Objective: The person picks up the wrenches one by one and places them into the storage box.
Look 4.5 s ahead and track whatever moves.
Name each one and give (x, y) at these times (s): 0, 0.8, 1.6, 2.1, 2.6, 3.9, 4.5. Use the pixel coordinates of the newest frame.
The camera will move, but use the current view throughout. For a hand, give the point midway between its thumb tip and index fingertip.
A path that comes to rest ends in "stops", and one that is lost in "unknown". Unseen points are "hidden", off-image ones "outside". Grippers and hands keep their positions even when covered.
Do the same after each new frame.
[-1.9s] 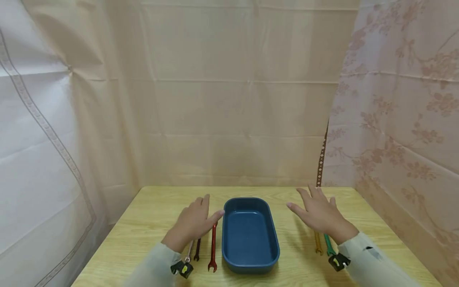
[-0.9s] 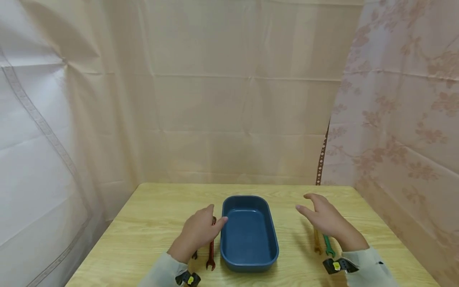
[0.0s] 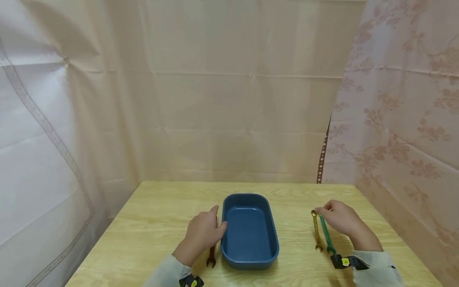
right hand: (319, 210) (328, 222) (333, 227) (330, 229) stops

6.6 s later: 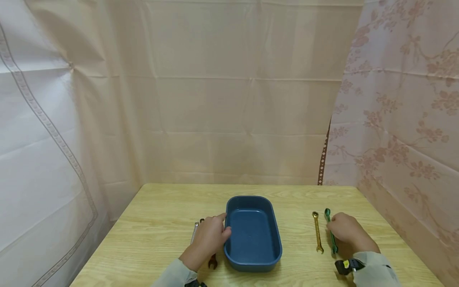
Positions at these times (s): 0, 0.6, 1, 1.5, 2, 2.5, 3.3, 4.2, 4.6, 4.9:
green wrench: (331, 231) (330, 228) (328, 225) (325, 222) (321, 218) (315, 214) (303, 209) (293, 209) (288, 210) (286, 210)
right hand: (332, 228) (330, 223) (328, 221) (326, 218) (322, 214) (315, 210) (304, 205) (293, 204) (289, 205) (286, 205)

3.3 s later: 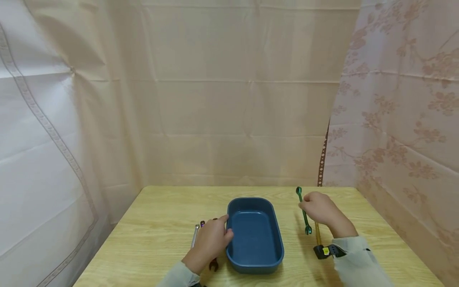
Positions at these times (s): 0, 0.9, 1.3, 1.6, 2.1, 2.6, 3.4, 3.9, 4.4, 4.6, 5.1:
green wrench: (303, 210) (294, 210) (288, 212) (286, 212) (283, 211) (276, 213) (271, 219) (269, 223) (267, 226) (266, 229) (267, 233)
right hand: (304, 206) (294, 206) (289, 207) (286, 207) (283, 206) (278, 208) (271, 211) (268, 214) (265, 218) (264, 221) (264, 223)

